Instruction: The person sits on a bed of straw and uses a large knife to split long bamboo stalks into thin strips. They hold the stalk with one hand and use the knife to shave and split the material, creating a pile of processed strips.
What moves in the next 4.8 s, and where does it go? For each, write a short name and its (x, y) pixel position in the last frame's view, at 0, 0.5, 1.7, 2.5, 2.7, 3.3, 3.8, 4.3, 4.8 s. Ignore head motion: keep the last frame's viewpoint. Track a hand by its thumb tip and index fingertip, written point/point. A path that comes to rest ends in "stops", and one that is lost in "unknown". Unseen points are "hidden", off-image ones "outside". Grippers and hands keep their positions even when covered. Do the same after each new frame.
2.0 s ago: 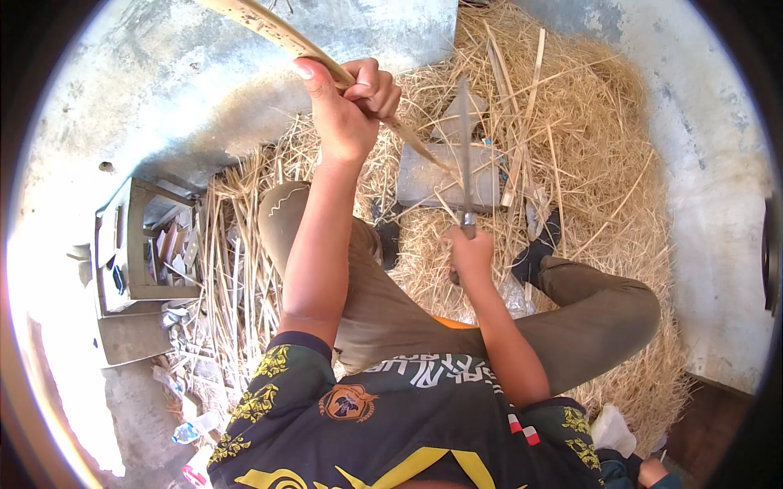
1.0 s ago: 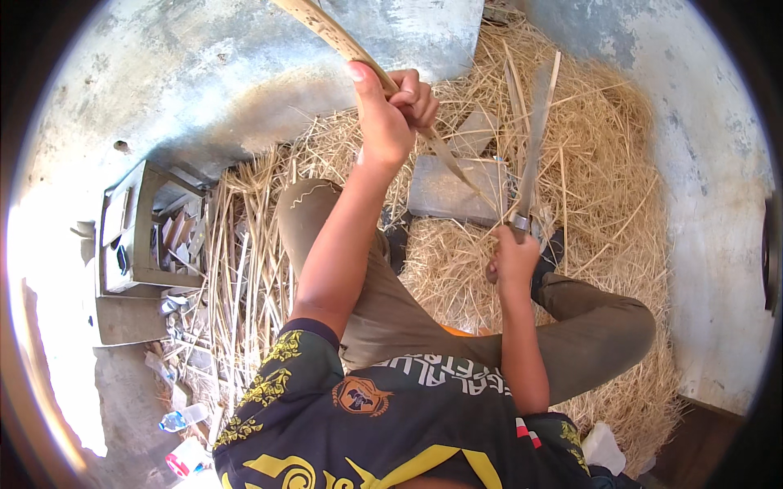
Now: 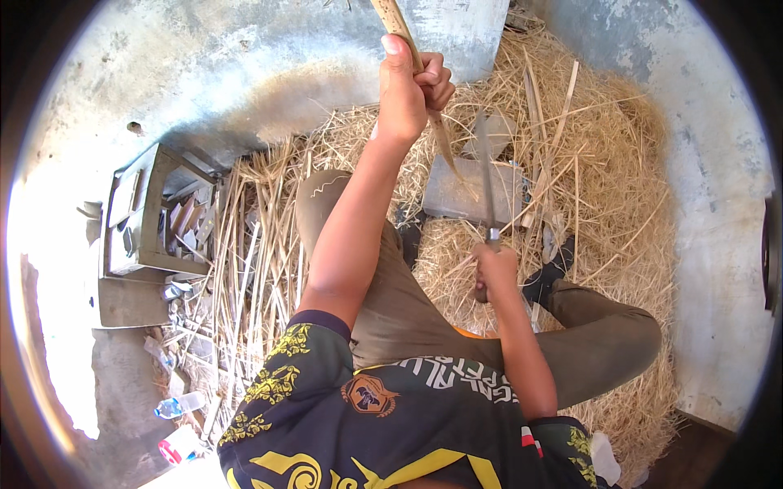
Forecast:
large knife with wooden handle: (489, 202) (494, 182) (490, 207) (576, 177) (493, 199) (510, 195) (497, 190) (456, 220) (470, 219)
long bamboo strip: (429, 101) (422, 94) (419, 93) (432, 95) (439, 94) (448, 99) (442, 111) (450, 108) (442, 109)
left hand: (371, 39)/(412, 85) (361, 33)/(404, 83) (349, 29)/(394, 72) (366, 31)/(409, 73) (378, 31)/(418, 77) (380, 40)/(425, 82) (362, 47)/(413, 92) (432, 49)/(439, 97) (374, 33)/(415, 79)
right hand: (475, 246)/(481, 255) (483, 234)/(488, 244) (472, 236)/(474, 245) (518, 216)/(517, 227) (477, 242)/(480, 251) (484, 238)/(489, 247) (485, 232)/(487, 244) (455, 251)/(459, 262) (468, 247)/(468, 256)

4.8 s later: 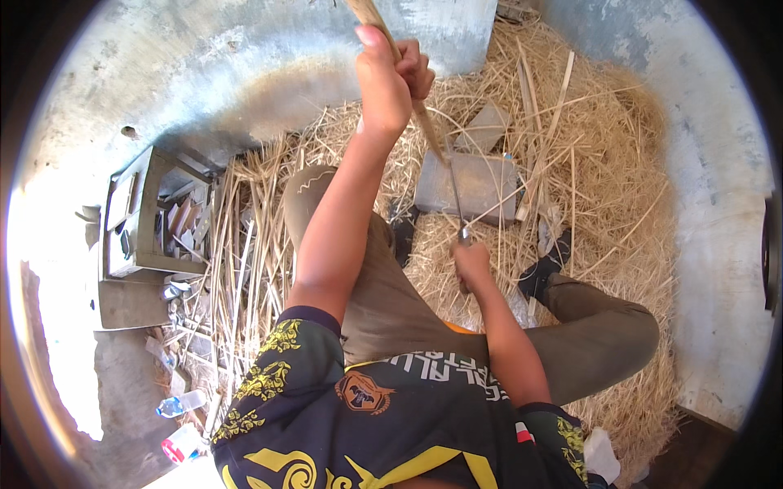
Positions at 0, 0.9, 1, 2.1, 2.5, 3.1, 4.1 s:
large knife with wooden handle: (460, 214) (538, 161) (473, 205) (465, 203) (534, 158) (466, 205) (506, 180)
long bamboo strip: (416, 104) (393, 96) (398, 95) (414, 105) (406, 94) (413, 96) (417, 109)
left hand: (341, 32)/(389, 76) (328, 38)/(375, 79) (330, 37)/(377, 79) (341, 31)/(390, 80) (337, 27)/(383, 72) (351, 19)/(398, 69) (340, 29)/(383, 71)
right hand: (458, 242)/(460, 251) (468, 217)/(466, 229) (455, 237)/(459, 247) (467, 238)/(471, 251) (477, 220)/(476, 232) (473, 229)/(475, 238) (476, 224)/(481, 236)

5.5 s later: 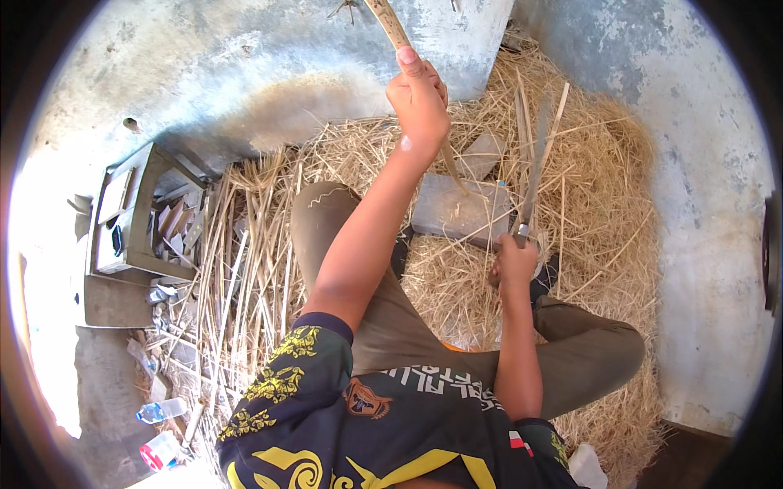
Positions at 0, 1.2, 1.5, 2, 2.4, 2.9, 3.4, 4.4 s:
large knife with wooden handle: (531, 193) (518, 161) (470, 238) (461, 216) (507, 183) (518, 185) (513, 175) (479, 180)
long bamboo strip: (442, 137) (441, 124) (440, 123) (443, 114) (436, 114) (435, 115) (432, 121) (424, 131)
left hand: (397, 50)/(421, 95) (415, 26)/(431, 73) (415, 24)/(435, 72) (404, 25)/(426, 76) (388, 27)/(415, 76) (396, 28)/(417, 77) (400, 28)/(421, 82) (389, 32)/(410, 77)
right hand: (503, 234)/(502, 247) (473, 220)/(476, 238) (462, 265)/(464, 275) (455, 253)/(457, 267) (463, 238)/(463, 252) (468, 235)/(469, 251) (466, 231)/(468, 244) (469, 237)/(472, 249)

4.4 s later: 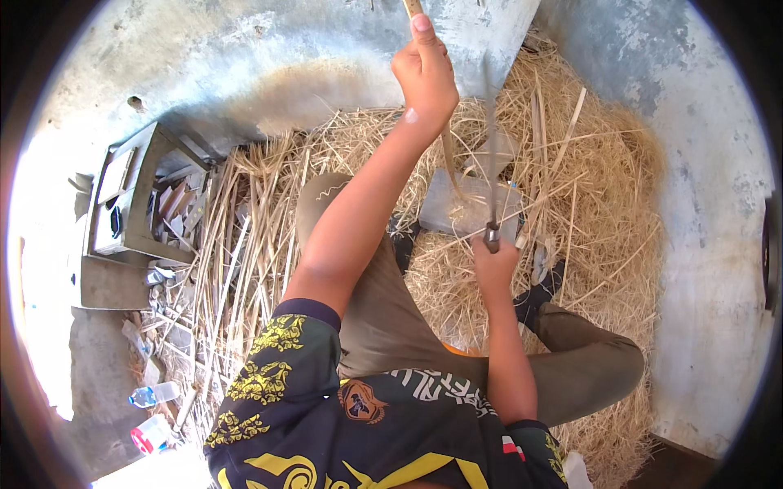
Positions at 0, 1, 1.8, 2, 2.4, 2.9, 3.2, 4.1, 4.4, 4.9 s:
large knife with wooden handle: (492, 181) (472, 234) (474, 238) (471, 236) (503, 178) (530, 174) (590, 178) (600, 212) (597, 207) (614, 223)
long bamboo strip: (444, 128) (447, 125) (449, 127) (442, 124) (417, 109) (489, 71) (575, 123) (577, 153) (522, 208) (499, 185)
left hand: (416, 21)/(433, 70) (408, 18)/(428, 66) (407, 22)/(427, 69) (398, 23)/(421, 71) outside/(387, 26) (510, 149)/(515, 117) (510, 314)/(520, 306) (510, 321)/(525, 312) (526, 323)/(549, 321) (522, 189)/(544, 174)
right hand: (478, 239)/(480, 251) (461, 260)/(464, 272) (466, 264)/(469, 275) (465, 273)/(466, 281) (471, 235)/(477, 234) (494, 227)/(491, 230) (547, 219)/(535, 218) (574, 230)/(558, 223) (575, 234)/(560, 220) (550, 262)/(545, 262)

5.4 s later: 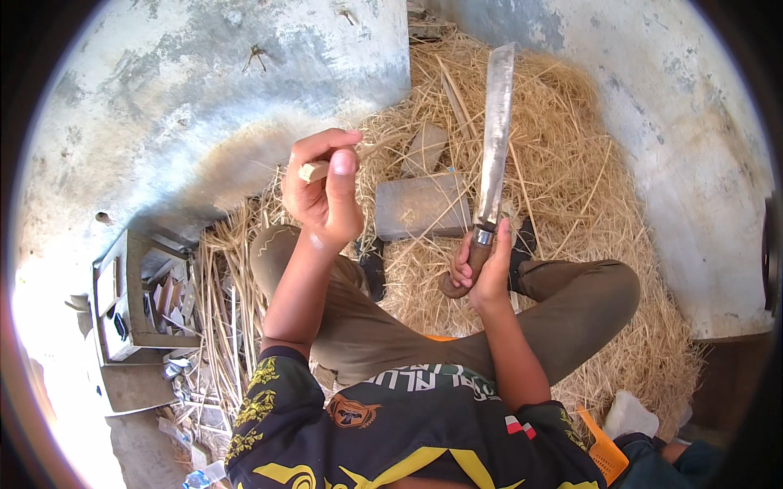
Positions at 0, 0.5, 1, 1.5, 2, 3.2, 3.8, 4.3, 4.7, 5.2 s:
large knife with wooden handle: (492, 177) (561, 121) (489, 118) (398, 135) (405, 134) (436, 139) (529, 131) (489, 135) (373, 158) (385, 165)
long bamboo strip: (321, 169) (332, 181) (340, 171) (361, 180) (368, 178) (283, 158) (321, 76) (347, 128) (350, 151) (356, 140)
left hand: (342, 148)/(348, 135) (375, 132)/(388, 141) (403, 150)/(397, 116) (422, 177)/(416, 165) (429, 174)/(423, 162) (67, 212)/(173, 176) unknown
right hand: (511, 222)/(471, 258) (564, 182)/(504, 217) (491, 176)/(462, 219) (432, 215)/(425, 259) (455, 194)/(431, 268) (461, 220)/(446, 260) (526, 213)/(474, 258) (508, 205)/(471, 257) (417, 228)/(422, 272) (422, 223)/(425, 274)

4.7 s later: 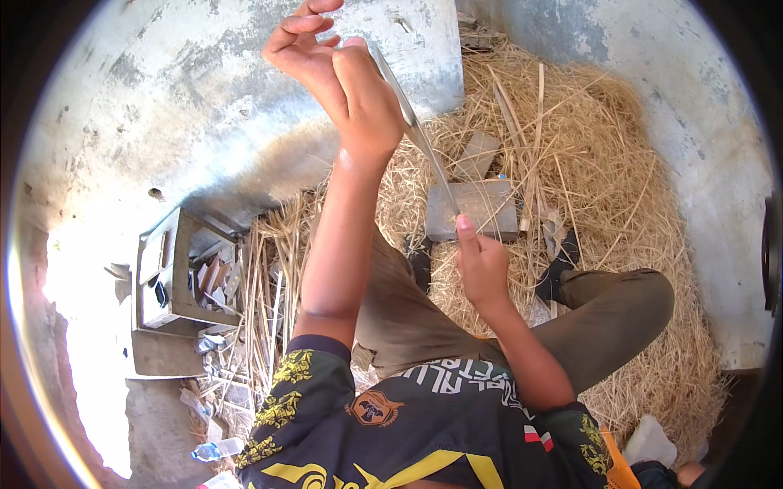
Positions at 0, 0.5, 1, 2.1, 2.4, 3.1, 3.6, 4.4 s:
large knife with wooden handle: (428, 153) (440, 159) (564, 129) (447, 176) (439, 174) (430, 170) (430, 171) (432, 157)
long bamboo strip: (410, 134) (415, 128) (418, 129) (423, 151) (405, 140) (389, 138) (396, 141) (404, 139)
left hand: (347, 44)/(324, 20) (361, 37)/(328, 20) (359, 35)/(314, 22) (378, 50)/(334, 29) (349, 56)/(301, 43) (335, 54)/(284, 53) (345, 55)/(294, 49) (354, 44)/(314, 35)
right hand: (466, 220)/(468, 264) (470, 214)/(470, 266) (553, 204)/(510, 239) (471, 217)/(475, 259) (475, 209)/(465, 267) (456, 202)/(454, 262) (450, 205)/(458, 248) (460, 186)/(460, 241)

